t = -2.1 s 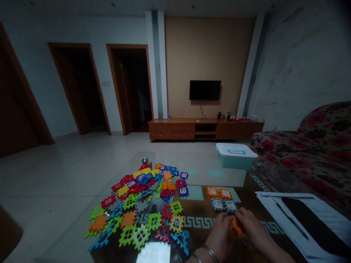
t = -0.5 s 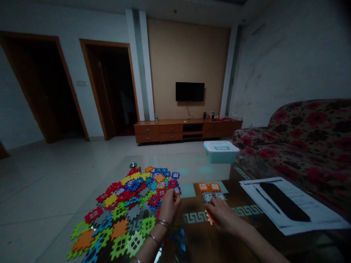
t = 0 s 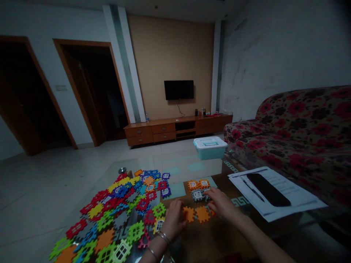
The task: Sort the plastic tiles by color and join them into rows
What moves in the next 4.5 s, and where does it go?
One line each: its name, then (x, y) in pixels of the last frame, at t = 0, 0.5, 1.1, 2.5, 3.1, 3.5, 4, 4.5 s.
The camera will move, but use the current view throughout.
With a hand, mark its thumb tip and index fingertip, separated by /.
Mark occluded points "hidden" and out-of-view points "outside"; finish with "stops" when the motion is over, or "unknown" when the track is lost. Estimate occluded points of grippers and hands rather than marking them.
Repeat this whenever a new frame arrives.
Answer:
orange square tile: (203, 214) (216, 208) hidden (216, 211) (216, 211) (216, 211) hidden hidden
orange square tile: (189, 214) (202, 210) (202, 212) (202, 212) (202, 212) (202, 212) hidden hidden
orange square tile: (105, 240) (105, 240) (105, 240) (97, 245) (139, 204) (207, 194) (213, 205) (213, 205)
orange square tile: (66, 255) (66, 255) (66, 255) (75, 256) (84, 232) (161, 199) (205, 205) (204, 207)
left hand: (181, 224)/(184, 209) (195, 218)/(198, 205) (188, 212)/(187, 205) outside/(72, 249) (88, 234)/(80, 230) (160, 206)/(157, 196) (205, 218)/(203, 202) (204, 212)/(200, 200)
right hand: (213, 205)/(203, 196) (215, 200)/(208, 196) (204, 206)/(198, 204) (103, 258)/(109, 229) (146, 197)/(146, 201) (212, 192)/(212, 194) (223, 204)/(219, 201) (225, 216)/(217, 197)

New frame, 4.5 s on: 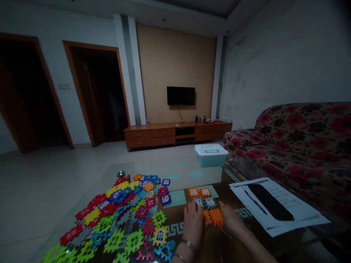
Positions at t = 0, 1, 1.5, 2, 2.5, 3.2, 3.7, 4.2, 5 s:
orange square tile: (216, 216) (208, 217) (204, 218) hidden hidden hidden hidden hidden hidden
orange square tile: (149, 186) (172, 189) (189, 191) (219, 212) (216, 215) (217, 217) stops
orange square tile: (138, 178) (149, 182) (158, 186) (205, 212) (206, 216) (205, 219) stops
green window tile: (159, 218) (159, 218) (159, 218) (159, 218) (159, 218) (159, 218) (159, 220) (159, 221) (173, 211)
green window tile: hidden hidden hidden hidden hidden hidden hidden (136, 250) (160, 215)
right hand: (227, 228)/(219, 207) (144, 191)/(140, 191) (192, 189)/(188, 189) (220, 207)/(221, 204) (220, 211)/(218, 206) (179, 216)/(175, 213) (152, 233)/(148, 222) (163, 228)/(157, 218) (179, 221)/(176, 209)

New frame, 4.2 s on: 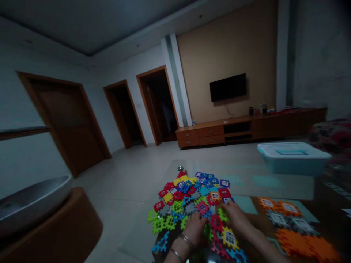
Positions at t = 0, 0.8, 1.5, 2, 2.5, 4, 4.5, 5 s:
green window tile: (223, 215) (238, 210) outside outside outside outside hidden hidden
green window tile: (207, 231) (227, 209) outside outside outside outside hidden hidden
green window tile: hidden (202, 224) (202, 224) (202, 224) (200, 226) (334, 262) outside outside
green window tile: hidden (187, 218) (187, 218) (187, 218) (188, 218) (269, 235) (314, 260) outside
left hand: (205, 248)/(209, 226) (222, 218)/(225, 202) outside (280, 255)/(284, 255) (186, 225)/(187, 217) (257, 246)/(258, 226) outside/(295, 251) (251, 242)/(252, 231)
right hand: (228, 224)/(219, 211) (248, 223)/(241, 209) outside outside/(315, 260) (206, 235)/(201, 223) outside/(344, 258) outside/(338, 260) (281, 236)/(275, 236)

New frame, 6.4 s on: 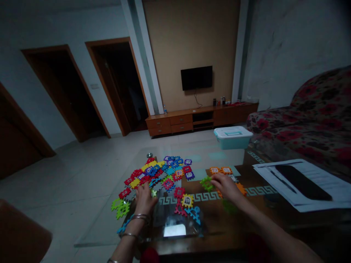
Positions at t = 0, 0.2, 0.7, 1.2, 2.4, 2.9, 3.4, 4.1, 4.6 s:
green window tile: (207, 183) (234, 187) (246, 199) (244, 206) (244, 206) (244, 206) (244, 206) hidden hidden
green window tile: (154, 194) (188, 191) (236, 202) (229, 205) (229, 205) (229, 205) (229, 205) hidden hidden
green window tile: (123, 210) (123, 210) (123, 210) (123, 210) (119, 214) (155, 189) (193, 193) (243, 199) (241, 201)
green window tile: (117, 205) (117, 205) (117, 205) (117, 205) (119, 209) (117, 211) (201, 189) (230, 200) (231, 201)
left hand: (153, 198)/(150, 184) (185, 198)/(187, 180) (228, 209)/(237, 202) (214, 200)/(220, 194) (118, 215)/(117, 207) (117, 213)/(109, 209) (195, 197)/(197, 182) (224, 210)/(223, 192) (225, 207)/(227, 191)
right hand: (211, 182)/(211, 186) (239, 185)/(237, 184) (254, 199)/(249, 193) (252, 202)/(253, 205) (124, 224)/(126, 211) (160, 190)/(162, 190) unknown

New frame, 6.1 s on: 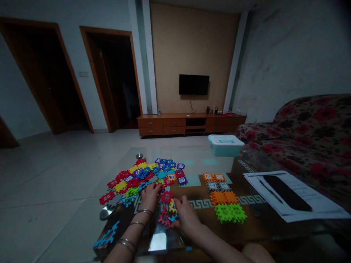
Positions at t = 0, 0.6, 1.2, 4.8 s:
red square tile: (167, 197) (162, 193) (185, 200) (198, 179)
red window tile: (160, 188) (150, 184) (182, 206) hidden
yellow tile with white window: (173, 206) (162, 206) hidden (160, 198)
left hand: (160, 193)/(163, 186) (148, 189)/(149, 183) (179, 210)/(184, 203) (186, 200)/(188, 196)
right hand: (175, 230)/(173, 204) (165, 203)/(157, 197) (186, 200)/(184, 195) (186, 181)/(181, 171)

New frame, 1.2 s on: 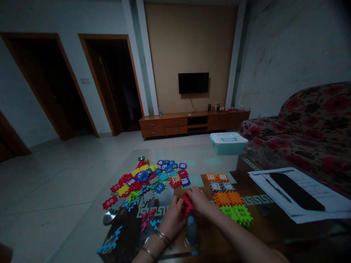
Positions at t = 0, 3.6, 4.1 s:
red square tile: (188, 202) (200, 180) (200, 180)
left hand: (181, 214)/(185, 206) (188, 202)/(190, 197) (185, 195)/(191, 191)
right hand: (188, 202)/(186, 197) (188, 182)/(182, 172) (183, 176)/(179, 172)

